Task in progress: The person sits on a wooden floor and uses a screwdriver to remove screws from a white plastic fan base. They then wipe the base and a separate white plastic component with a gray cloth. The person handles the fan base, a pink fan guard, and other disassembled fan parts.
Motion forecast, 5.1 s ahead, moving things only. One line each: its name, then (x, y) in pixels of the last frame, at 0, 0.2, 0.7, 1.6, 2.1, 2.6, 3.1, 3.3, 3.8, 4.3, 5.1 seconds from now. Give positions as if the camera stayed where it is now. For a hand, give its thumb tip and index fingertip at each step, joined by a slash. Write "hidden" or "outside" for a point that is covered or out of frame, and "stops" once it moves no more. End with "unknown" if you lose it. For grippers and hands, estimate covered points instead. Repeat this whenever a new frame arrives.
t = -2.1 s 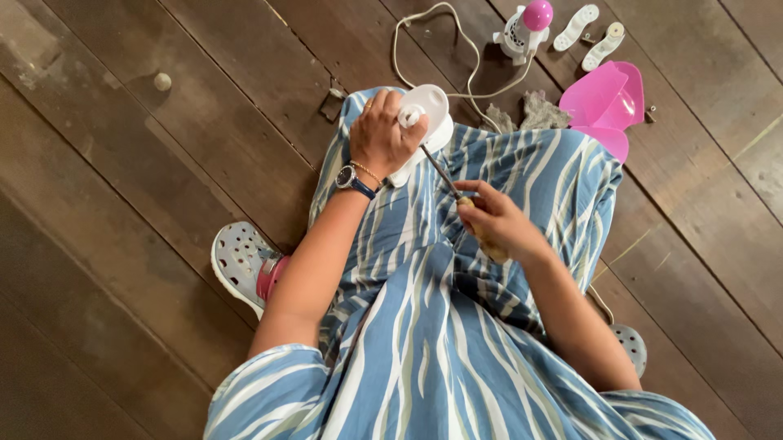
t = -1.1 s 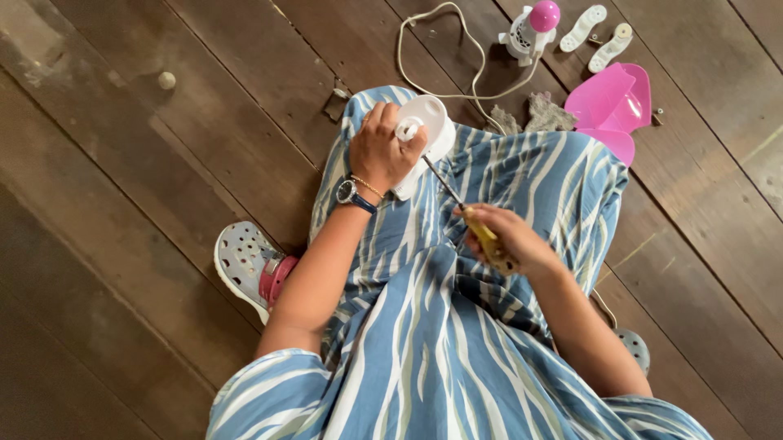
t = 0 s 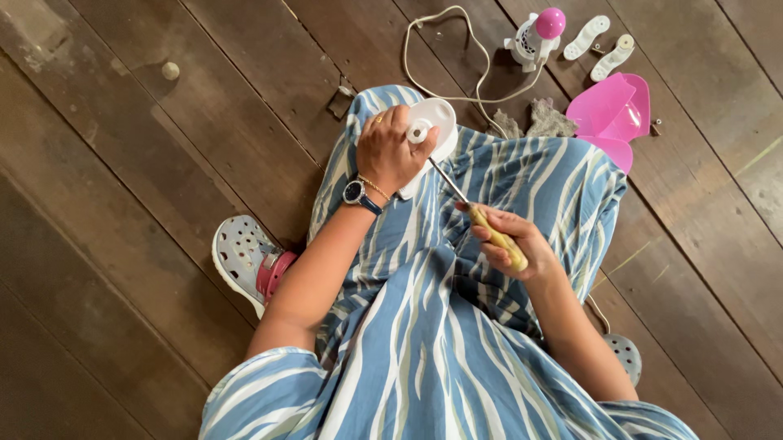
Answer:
yellow-handled screwdriver: (476, 214) (468, 214) (479, 212) (474, 213) (467, 217) (460, 206) (472, 217) (460, 207) (474, 215) stops
right hand: (493, 214)/(462, 205) (474, 222)/(460, 201) (498, 216)/(465, 209) (489, 220)/(466, 197) (469, 227)/(458, 205) (474, 228)/(472, 196) (487, 223)/(466, 204) (472, 231)/(469, 203) (501, 231)/(471, 209) (472, 232)/(469, 212) (493, 237)/(473, 213)

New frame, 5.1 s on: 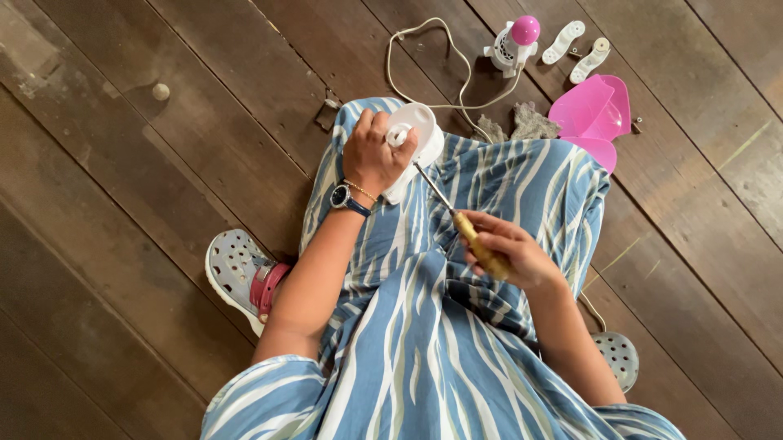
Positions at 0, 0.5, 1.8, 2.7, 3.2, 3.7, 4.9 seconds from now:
right hand: (482, 237)/(462, 215) (461, 232)/(470, 202) (459, 231)/(469, 201) (468, 221)/(456, 221) (462, 234)/(452, 218) (459, 238)/(454, 210) (476, 228)/(456, 205)

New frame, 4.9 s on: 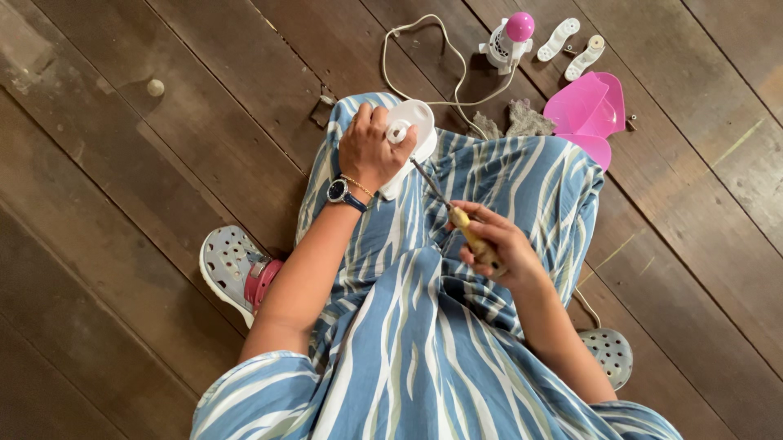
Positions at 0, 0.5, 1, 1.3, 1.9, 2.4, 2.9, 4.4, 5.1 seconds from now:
right hand: (471, 223)/(452, 201) (463, 229)/(449, 209) (462, 236)/(445, 209) (470, 223)/(452, 199) (456, 223)/(469, 216) (483, 225)/(462, 196) (457, 222)/(468, 205) (452, 225)/(461, 193) (454, 221)/(455, 215)

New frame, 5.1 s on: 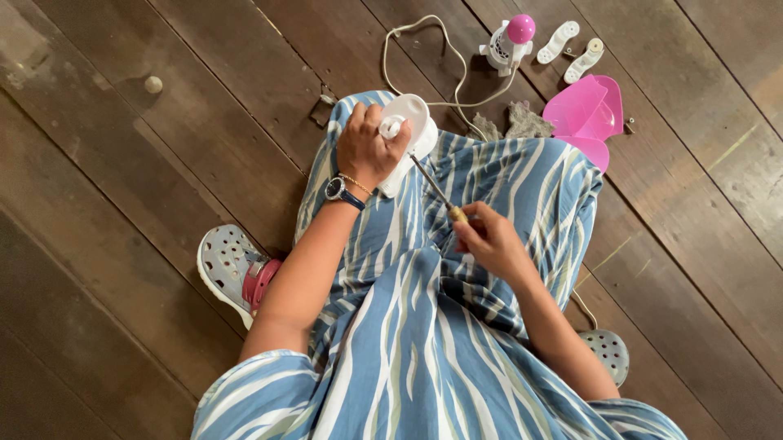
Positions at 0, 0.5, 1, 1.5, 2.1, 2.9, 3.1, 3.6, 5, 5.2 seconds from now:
yellow-handled screwdriver: (455, 214) (479, 193) (475, 168) (451, 164) (449, 182) stops
white fan clamp half with post: (399, 125) (401, 125) (396, 119) (388, 123) (393, 119) (379, 81) (380, 73) (475, 57) (412, 40) (410, 49)
white flat fan clamp base: (406, 161) (408, 159) (410, 149) (406, 163) (430, 148) stops
left hand: (409, 123)/(381, 122) (409, 122)/(383, 121) (406, 114)/(383, 116) (406, 135)/(381, 110) (412, 125)/(384, 109) (375, 46)/(397, 80) (371, 39)/(400, 59) (478, 22)/(499, 48) (420, 26)/(424, 35) (422, 39)/(419, 44)
right hand: (455, 221)/(455, 215) (484, 197)/(474, 201) (469, 168)/(482, 159) (462, 182)/(471, 155) (444, 116)/(443, 115) (431, 110)/(423, 107) (438, 111)/(427, 107) (565, 73)/(562, 63) (487, 94)/(487, 84) (460, 84)/(460, 69)

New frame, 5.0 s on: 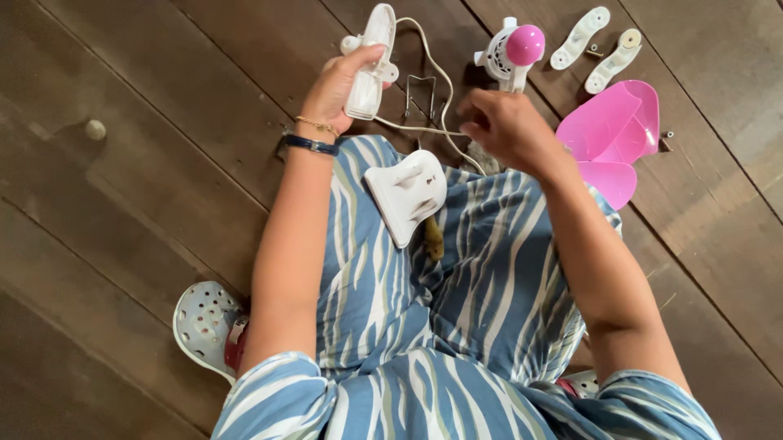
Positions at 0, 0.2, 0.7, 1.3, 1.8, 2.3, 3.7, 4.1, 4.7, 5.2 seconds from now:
white fan clamp half with post: (371, 64) (372, 66) (399, 58) (409, 87) (391, 91) (403, 86) (394, 140) (392, 142) (399, 152) (399, 149)
metal wire spring clip: (420, 98) (420, 98) (436, 107) hidden hidden hidden (419, 156) (416, 169) (417, 180) (416, 177)
left hand: (376, 49)/(386, 51) (384, 56)/(384, 54) (416, 86)/(387, 29) (408, 120)/(403, 57) (377, 122)/(361, 106) (393, 114)/(392, 64) (391, 164)/(376, 113) (390, 166)/(374, 112) (403, 178)/(380, 118) (404, 177)/(383, 116)
right hand: (468, 129)/(468, 114) (436, 111)/(435, 93) (471, 111)/(465, 111) (483, 151)/(485, 149) (467, 156)/(472, 165) (485, 125)/(470, 135) (444, 124)/(430, 131) (447, 139)/(428, 147) (446, 192)/(424, 150) (440, 185)/(426, 157)

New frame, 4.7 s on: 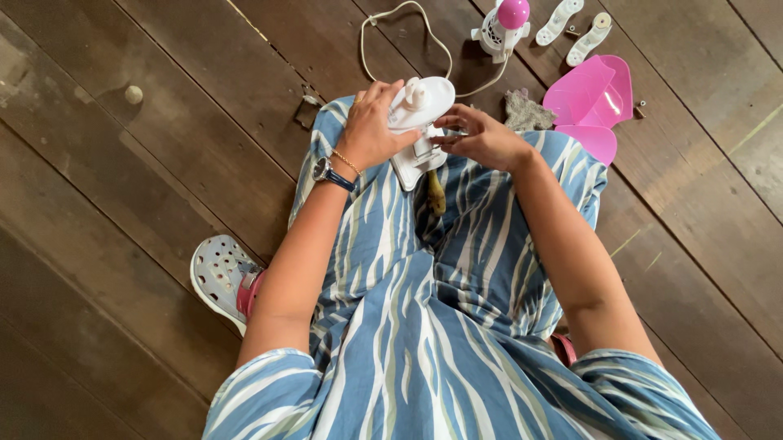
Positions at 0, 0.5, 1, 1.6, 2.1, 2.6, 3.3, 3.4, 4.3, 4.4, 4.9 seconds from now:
white fan clamp half with post: (416, 104) (417, 101) (413, 89) (383, 9) (388, 6) (397, 11) (417, 36) (417, 45) (398, 67) stops
white flat fan clamp base: (415, 156) (415, 156) (415, 156) (415, 156) (415, 156) (415, 156) (415, 156) (415, 156) (421, 150) (419, 153) (439, 131)
gray cloth: (526, 112) (526, 112) (526, 112) (526, 112) (526, 112) (526, 112) (522, 107) (521, 107) (516, 148) (516, 144) (509, 140)
metal wire spring clip: (427, 148) (426, 146) (425, 143) (435, 70) (442, 17) (457, 10) stops
left hand: (417, 133)/(400, 82) (418, 132)/(402, 80) (415, 116)/(398, 76) (395, 34)/(375, 18) (394, 38)/(381, 21) (391, 38)/(395, 45) (415, 61)/(403, 48) (415, 69)/(406, 34) (419, 158)/(399, 130) (420, 146)/(403, 126) (430, 142)/(426, 130)
right hand: (454, 149)/(435, 114) (448, 146)/(436, 122) (444, 149)/(434, 120) (469, 27)/(462, 2) (464, 11)/outside (469, 146)/(452, 101) (518, 113)/(535, 99) (518, 113)/(532, 99) (553, 95)/(543, 101) (544, 103)/(541, 104) (516, 132)/(519, 107)

